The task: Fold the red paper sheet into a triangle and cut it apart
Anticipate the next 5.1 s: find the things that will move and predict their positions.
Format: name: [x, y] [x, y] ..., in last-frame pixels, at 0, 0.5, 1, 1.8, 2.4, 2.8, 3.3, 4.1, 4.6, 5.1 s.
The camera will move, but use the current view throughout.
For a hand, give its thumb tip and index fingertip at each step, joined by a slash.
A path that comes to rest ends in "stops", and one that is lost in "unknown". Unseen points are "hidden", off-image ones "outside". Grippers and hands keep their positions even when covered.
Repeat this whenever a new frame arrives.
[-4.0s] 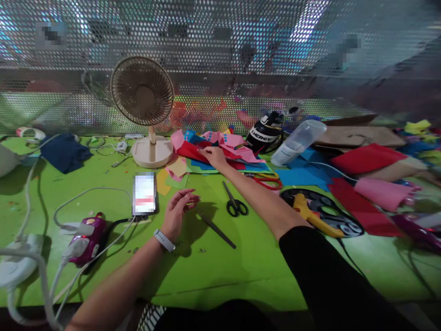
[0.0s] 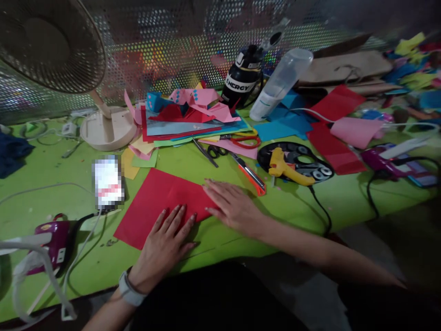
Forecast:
left hand: [194, 243]/[195, 215] [194, 241]/[195, 214] [192, 239]/[193, 213] [193, 238]/[195, 212] [194, 241]/[194, 214] [196, 244]/[195, 215] [201, 262]/[198, 219] [179, 282]/[173, 235] [206, 261]/[184, 224] [275, 265]/[268, 214]
right hand: [207, 211]/[201, 190] [202, 240]/[196, 205] [201, 239]/[195, 204] [206, 235]/[202, 200] [205, 235]/[203, 201] [205, 235]/[204, 201] [213, 235]/[215, 196] [224, 242]/[225, 204] [224, 240]/[225, 204] [229, 227]/[227, 214]

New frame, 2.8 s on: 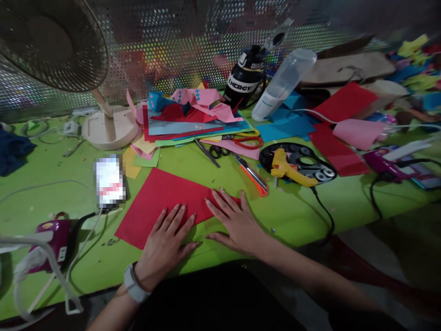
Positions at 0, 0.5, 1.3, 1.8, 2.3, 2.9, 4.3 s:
left hand: [197, 244]/[196, 214] [202, 263]/[199, 219] [180, 282]/[174, 235] [207, 261]/[186, 224] [277, 266]/[270, 215] [203, 263]/[196, 215] [182, 275]/[147, 236]
right hand: [207, 235]/[205, 200] [215, 235]/[217, 196] [225, 242]/[227, 204] [226, 240]/[227, 205] [231, 227]/[229, 214] [213, 223]/[213, 191] [221, 207]/[222, 183]

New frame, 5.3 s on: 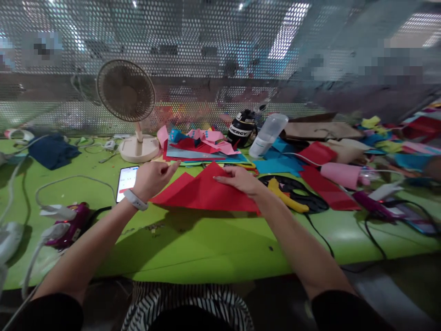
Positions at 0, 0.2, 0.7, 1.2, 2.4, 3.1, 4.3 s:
red paper sheet: [205, 192] [211, 188] [194, 186] [203, 203] [203, 209] [203, 197] [200, 192]
left hand: [181, 164]/[168, 182] [187, 189]/[172, 215] [173, 181]/[174, 179] [169, 204]/[182, 197] [169, 226]/[187, 216] [174, 211]/[175, 213] [194, 236]/[201, 203]
right hand: [213, 178]/[213, 178] [220, 174]/[218, 172] [212, 178]/[212, 171] [220, 181]/[214, 179] [222, 194]/[209, 184] [232, 234]/[212, 208] [217, 192]/[217, 182]

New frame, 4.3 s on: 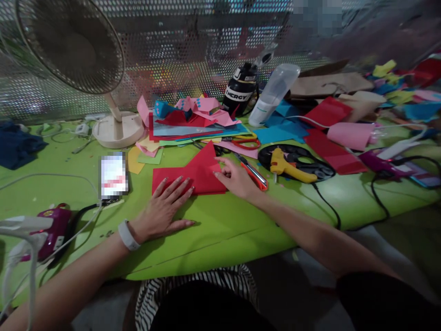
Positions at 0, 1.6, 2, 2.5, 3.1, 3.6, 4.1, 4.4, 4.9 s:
left hand: [193, 226]/[198, 189] [242, 233]/[232, 189] [185, 211]/[183, 183] [186, 217]/[187, 188] [182, 212]/[178, 179] [174, 217]/[169, 180] [166, 222]/[167, 185] [160, 208]/[165, 187] [188, 220]/[191, 187]

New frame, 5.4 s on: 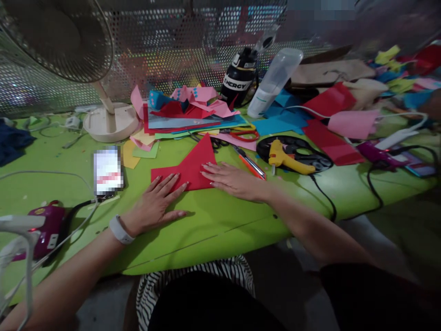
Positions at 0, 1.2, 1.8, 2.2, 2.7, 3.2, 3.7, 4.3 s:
left hand: [185, 216]/[189, 184] [190, 227]/[190, 187] [190, 231]/[190, 190] [189, 228]/[190, 190] [187, 231]/[187, 190] [164, 232]/[156, 194] [210, 187]/[203, 182] [194, 194]/[191, 192]
right hand: [212, 185]/[198, 174] [213, 185]/[199, 176] [201, 198]/[189, 176] [193, 222]/[189, 188] [214, 216]/[212, 182] [214, 217]/[213, 183] [215, 217]/[214, 182] [216, 194]/[215, 182]

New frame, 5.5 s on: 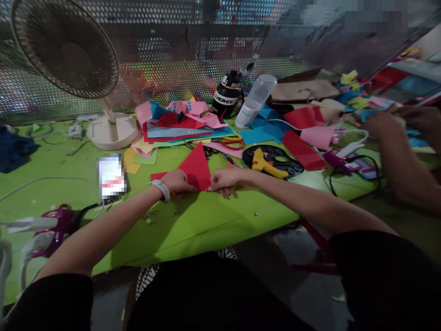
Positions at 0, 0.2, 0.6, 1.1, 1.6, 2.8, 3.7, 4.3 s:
red paper sheet: [192, 171] [191, 172] [187, 176] [179, 171] [177, 172] [187, 179] [178, 168] [179, 167]
orange utility knife: [231, 165] [231, 165] [231, 165] [231, 165] [231, 165] [222, 147] [202, 155] [219, 161]
left hand: [201, 191]/[186, 195] [198, 192]/[183, 196] [173, 200]/[155, 202] [167, 192]/[153, 198] [195, 204]/[195, 181] [194, 203]/[191, 181] [189, 196]/[185, 175] [189, 197]/[186, 175]
right hand: [203, 195]/[218, 189] [203, 194]/[218, 190] [204, 195]/[218, 190] [198, 179]/[210, 178] [231, 155]/[232, 158] [219, 163]/[222, 161] [209, 156]/[214, 159] [214, 171]/[222, 167]

